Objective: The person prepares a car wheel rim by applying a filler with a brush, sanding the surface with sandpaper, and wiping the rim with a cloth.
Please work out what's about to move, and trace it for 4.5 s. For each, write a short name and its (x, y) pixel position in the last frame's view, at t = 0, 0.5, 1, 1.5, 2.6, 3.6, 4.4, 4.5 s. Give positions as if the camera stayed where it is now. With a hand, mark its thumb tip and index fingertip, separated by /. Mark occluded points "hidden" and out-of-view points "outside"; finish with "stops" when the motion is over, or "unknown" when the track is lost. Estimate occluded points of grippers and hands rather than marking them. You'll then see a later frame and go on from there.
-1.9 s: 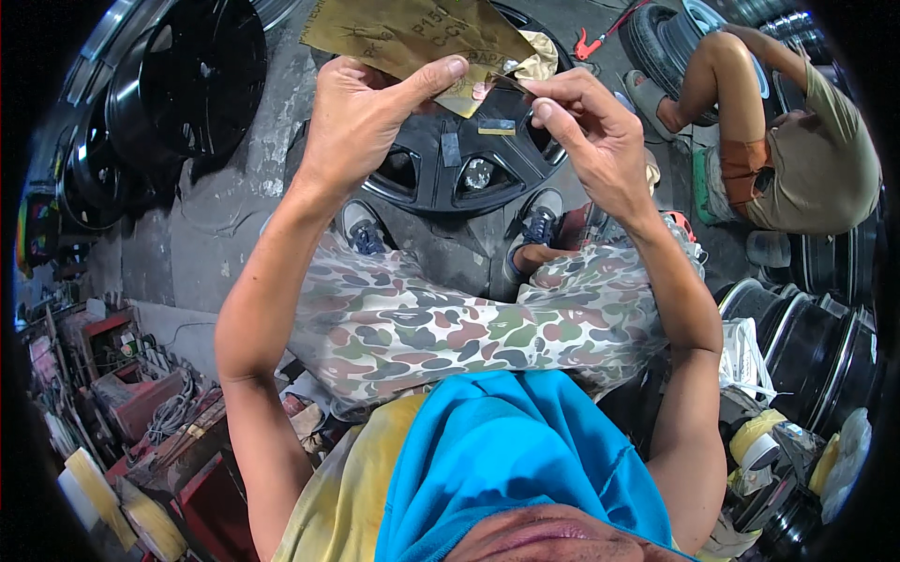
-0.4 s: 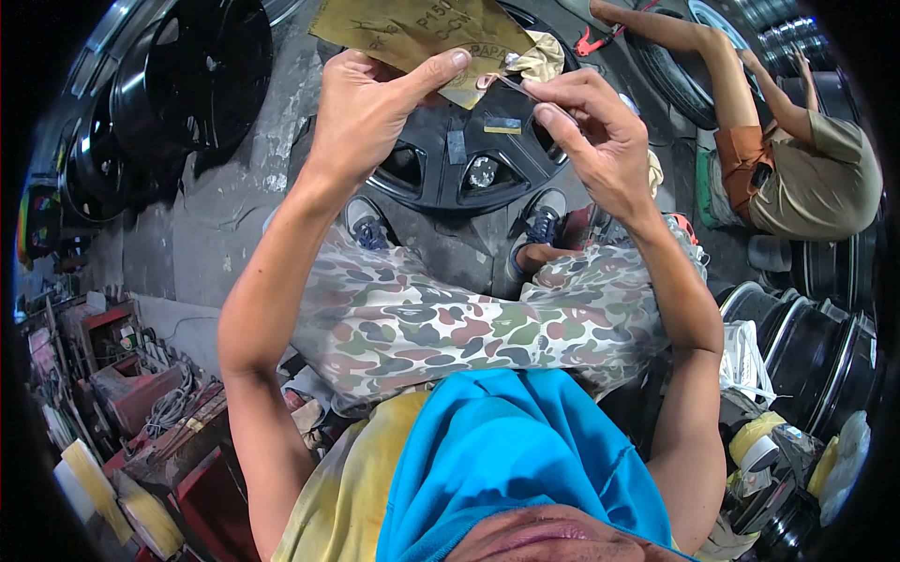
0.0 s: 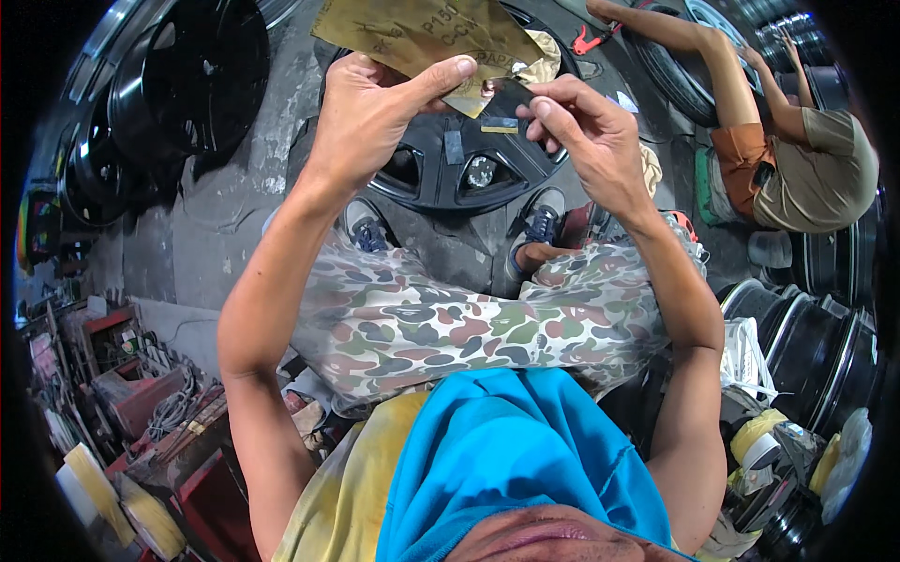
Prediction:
small metal putty blade with yellow end: (517, 84) (517, 96) (510, 104) (518, 87) (511, 101) (513, 89) (510, 89) (509, 98)
right hand: (540, 107)/(522, 90) (531, 120)/(525, 89) (527, 125)/(516, 97) (543, 106)/(527, 88) (529, 123)/(517, 95) (535, 117)/(520, 91) stops

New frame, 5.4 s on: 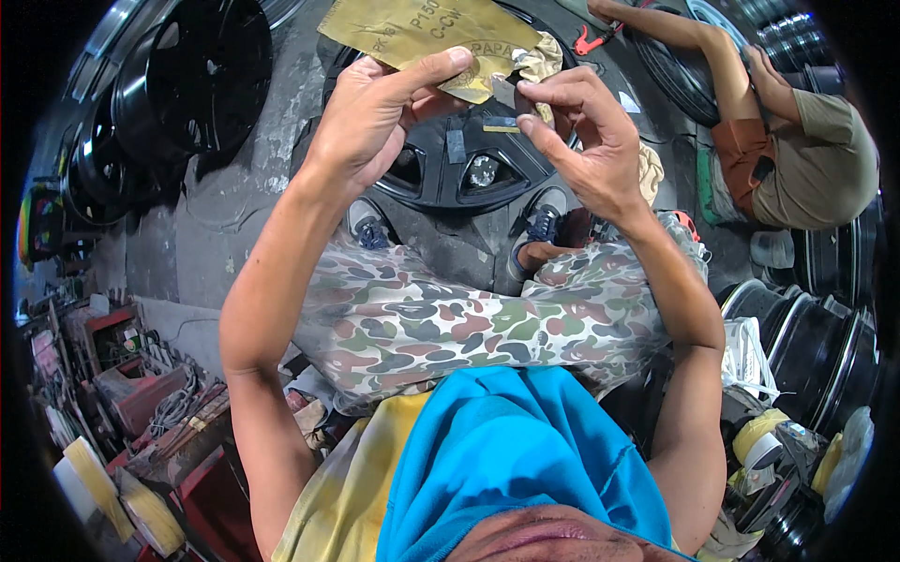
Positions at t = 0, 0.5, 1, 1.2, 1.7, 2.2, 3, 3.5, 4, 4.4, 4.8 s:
yellow sandpaper sheet: (427, 31) (419, 32) (427, 36) (424, 36) (418, 30) (345, 48) (401, 77) (385, 92) (377, 82) (328, 78) (343, 119)
small metal putty blade with yellow end: (515, 97) (508, 92) (517, 84) (508, 107) (511, 97) (652, 44) (620, 135) (633, 89) (622, 42) (571, 140) (507, 156)
black car wheel rim: (453, 101) (453, 101) (453, 101) (453, 101) (453, 101) (453, 101) (462, 109) (467, 97) (448, 75) (430, 82) (430, 82)
left hand: (457, 62)/(457, 44) (460, 62)/(457, 49) (467, 68)/(464, 55) (464, 69)/(460, 54) (445, 57)/(448, 43) (354, 69)/(360, 65) (392, 78)/(389, 77) (379, 77)/(378, 80) (374, 71)/(377, 78) (331, 86)/(339, 87) (355, 129)/(356, 128)
right hand: (529, 121)/(525, 90) (534, 117)/(520, 95) (540, 106)/(525, 89) (533, 114)/(515, 102) (528, 120)/(521, 92) (630, 53)/(622, 49) (610, 137)/(601, 154) (624, 92)/(625, 113) (617, 57)/(618, 60) (566, 142)/(570, 139) (480, 183)/(476, 171)

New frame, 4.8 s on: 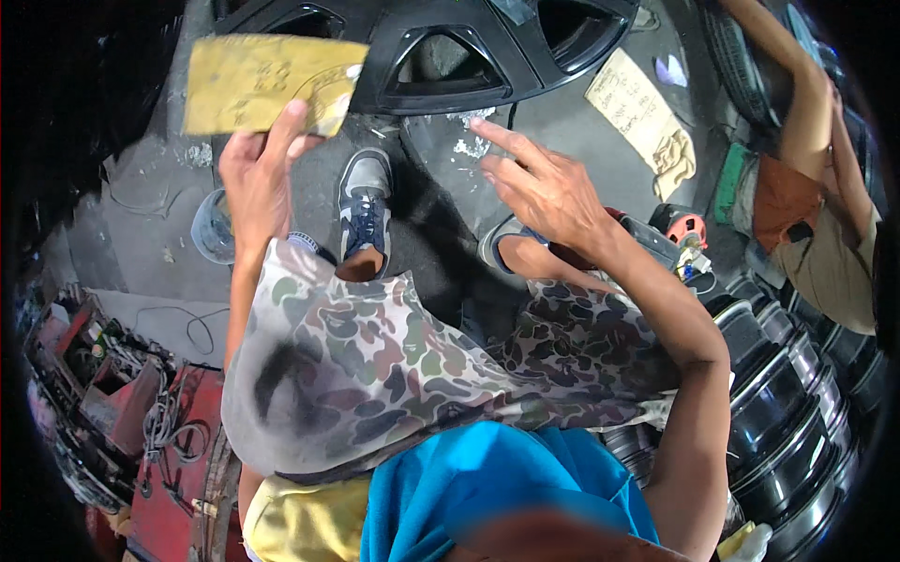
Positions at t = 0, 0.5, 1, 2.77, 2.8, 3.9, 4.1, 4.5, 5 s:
yellow sandpaper sheet: (273, 86) (235, 110) (304, 90) (293, 95) (293, 94) (309, 93) (306, 96) (302, 98) (278, 96)
small metal putty blade with yellow end: (548, 154) (435, 167) (440, 115) (398, 138) (401, 139) (408, 140) (410, 146) (403, 142) (421, 154)
left hand: (296, 105)/(298, 94) (259, 129)/(256, 116) (335, 122)/(323, 106) (339, 120)/(336, 115) (338, 120)/(335, 115) (337, 122)/(342, 106) (331, 120)/(339, 103) (341, 124)/(338, 120) (325, 120)/(316, 104)
right hand: (499, 181)/(496, 167) (474, 181)/(458, 163) (475, 136)/(468, 121) (415, 150)/(409, 123) (414, 153)/(408, 127) (404, 159)/(406, 127) (410, 164)/(409, 131) (422, 156)/(409, 133) (418, 169)/(411, 151)

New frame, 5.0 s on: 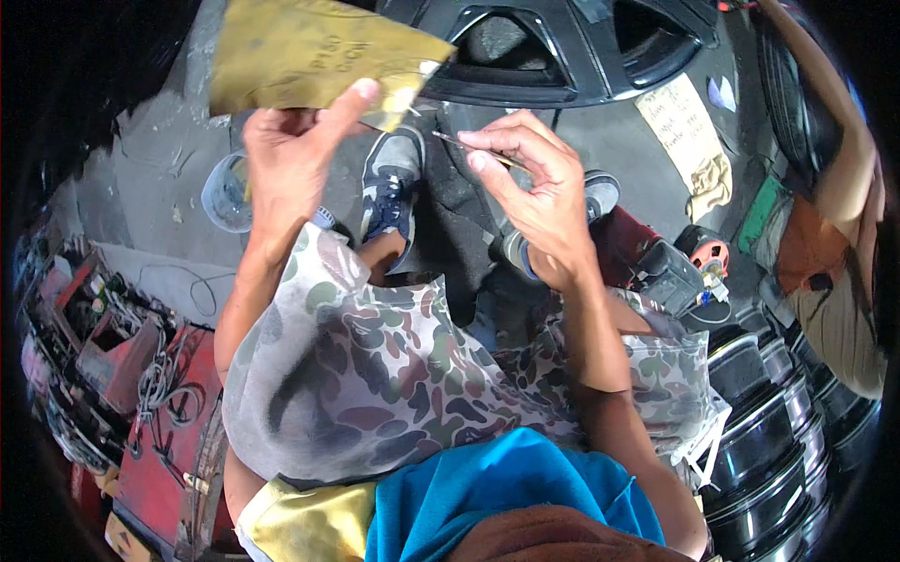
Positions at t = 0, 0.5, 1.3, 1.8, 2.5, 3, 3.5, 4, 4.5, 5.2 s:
yellow sandpaper sheet: (321, 59) (286, 67) (292, 80) (295, 93) (294, 85) (295, 85) (294, 79) (300, 79) stops
small metal putty blade with yellow end: (475, 149) (529, 146) (524, 138) (524, 140) (524, 143) (523, 142) (520, 143) (525, 143) (526, 142) (519, 138)
left hand: (373, 95)/(363, 74) (328, 82)/(314, 69) (330, 98)/(316, 84) (332, 99)/(320, 87) (333, 96)/(323, 83) (333, 96)/(323, 81) (334, 95)/(324, 79) (336, 94)/(326, 76) stops
right hand: (470, 164)/(465, 143) (521, 155)/(538, 136) (515, 149)/(529, 129) unknown

